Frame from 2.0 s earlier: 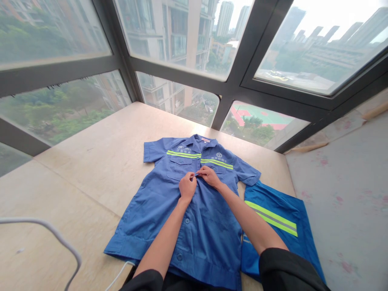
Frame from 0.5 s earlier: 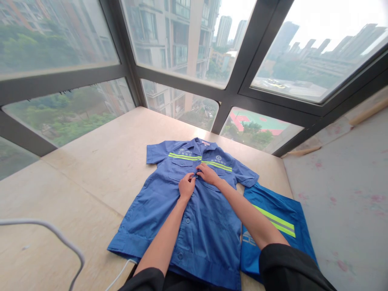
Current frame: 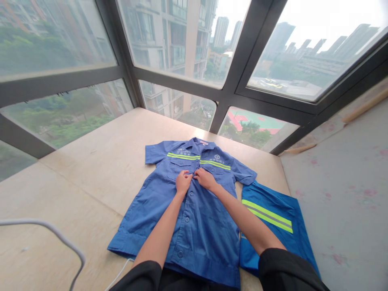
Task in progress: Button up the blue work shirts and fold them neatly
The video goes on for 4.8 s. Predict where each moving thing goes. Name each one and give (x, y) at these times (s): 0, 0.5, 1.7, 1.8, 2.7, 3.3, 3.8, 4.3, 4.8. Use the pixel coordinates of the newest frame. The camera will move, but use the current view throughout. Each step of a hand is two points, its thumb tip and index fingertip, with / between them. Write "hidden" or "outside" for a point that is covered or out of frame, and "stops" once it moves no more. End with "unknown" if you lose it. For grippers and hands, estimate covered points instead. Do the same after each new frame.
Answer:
blue short-sleeved button-up work shirt: (192, 189) (191, 191) (185, 203) (184, 205) stops
left hand: (191, 175)/(189, 172) (193, 179)/(197, 176) (193, 189)/(188, 177) unknown
right hand: (194, 177)/(194, 176) (198, 179)/(195, 178) (199, 192)/(201, 179) (198, 194)/(200, 181) (197, 197)/(198, 188) (197, 176)/(193, 169) (195, 166)/(192, 165) (194, 171)/(185, 165) (193, 170)/(191, 170)

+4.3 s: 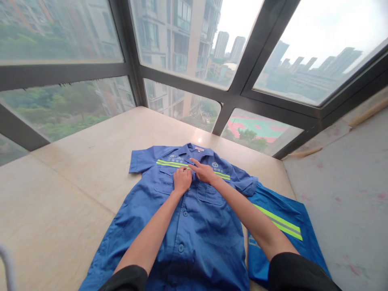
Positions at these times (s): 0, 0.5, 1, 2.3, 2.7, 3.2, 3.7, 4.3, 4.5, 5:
left hand: (190, 171)/(190, 170) (191, 169)/(193, 169) (195, 167)/(197, 168) (195, 166)/(196, 166) (195, 166)/(196, 167) (199, 170)/(198, 168) (195, 170)/(198, 167) stops
right hand: (198, 171)/(188, 165) (196, 170)/(194, 170) (199, 169)/(196, 168) (199, 168)/(196, 168) (200, 167)/(195, 166) (200, 168)/(195, 168) stops

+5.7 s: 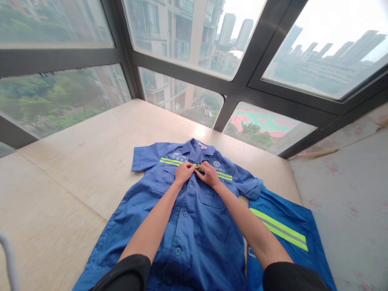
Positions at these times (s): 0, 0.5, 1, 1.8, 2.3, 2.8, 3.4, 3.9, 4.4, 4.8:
blue short-sleeved button-up work shirt: (186, 209) (186, 209) (186, 208) (186, 209) (187, 210) (187, 209) (187, 209) (187, 209) (187, 199) (188, 199)
left hand: (194, 167)/(194, 168) (193, 166)/(192, 163) (193, 166)/(192, 163) (193, 167)/(194, 164) (200, 170)/(199, 160) (202, 170)/(198, 161) (202, 170)/(196, 160) (202, 168)/(196, 158) (201, 163)/(196, 153) (200, 163)/(196, 154)
right hand: (196, 171)/(196, 170) (195, 170)/(197, 171) (197, 172)/(197, 170) (203, 164)/(204, 156) (205, 165)/(204, 167) (202, 166)/(204, 157) (210, 159)/(214, 151) (224, 158)/(226, 150) (251, 174)/(252, 176) (259, 169)/(261, 173)

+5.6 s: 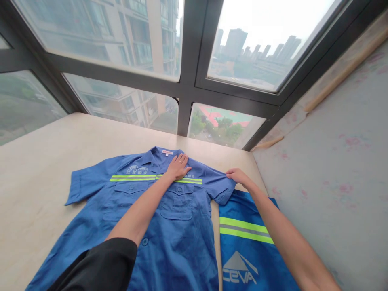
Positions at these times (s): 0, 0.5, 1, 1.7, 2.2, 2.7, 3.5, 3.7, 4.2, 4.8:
blue short-sleeved button-up work shirt: (147, 234) (146, 232) (146, 235) (147, 236) (143, 239) (146, 244) (144, 247) (142, 246) (143, 243) (148, 243)
left hand: (190, 168)/(188, 157) (190, 168)/(189, 157) (190, 168)/(189, 158) (192, 169)/(189, 158) (193, 168)/(191, 159) (204, 186)/(203, 184) (208, 187)/(203, 180) (204, 183)/(203, 177) (206, 181)/(206, 171) (192, 169)/(190, 159)
right hand: (226, 175)/(223, 175) (201, 161)/(197, 159) (199, 161)/(197, 162) (208, 163)/(210, 165) (222, 177)/(224, 177) (228, 175)/(231, 166) (222, 178)/(226, 169) (215, 187)/(216, 182) (221, 185)/(218, 180) (195, 201)/(197, 185)

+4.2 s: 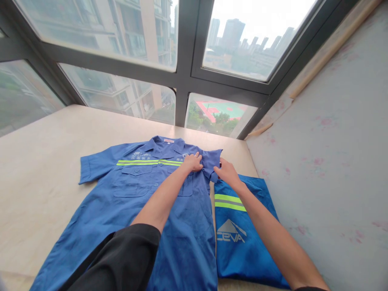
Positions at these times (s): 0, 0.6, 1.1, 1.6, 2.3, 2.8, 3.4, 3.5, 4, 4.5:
blue short-sleeved button-up work shirt: (147, 217) (152, 216) (152, 217) (153, 216) (163, 209) (160, 211) (155, 212) (155, 212) (160, 210) (161, 213)
left hand: (202, 166)/(202, 157) (190, 154)/(187, 146) (201, 171)/(201, 163) (156, 164)/(158, 158) (99, 166)/(91, 165) (95, 161)/(89, 161) (99, 159)/(103, 151) (112, 170)/(119, 166) (129, 184)/(130, 170) (126, 189)/(125, 176)
right hand: (216, 167)/(213, 163) (193, 182)/(194, 168) (190, 196)/(193, 179) (190, 186)/(195, 184) (118, 177)/(126, 163) (115, 174)/(120, 164) (118, 172)/(122, 164) (123, 166)/(124, 163) (122, 155)/(119, 148) (120, 159)/(125, 150)

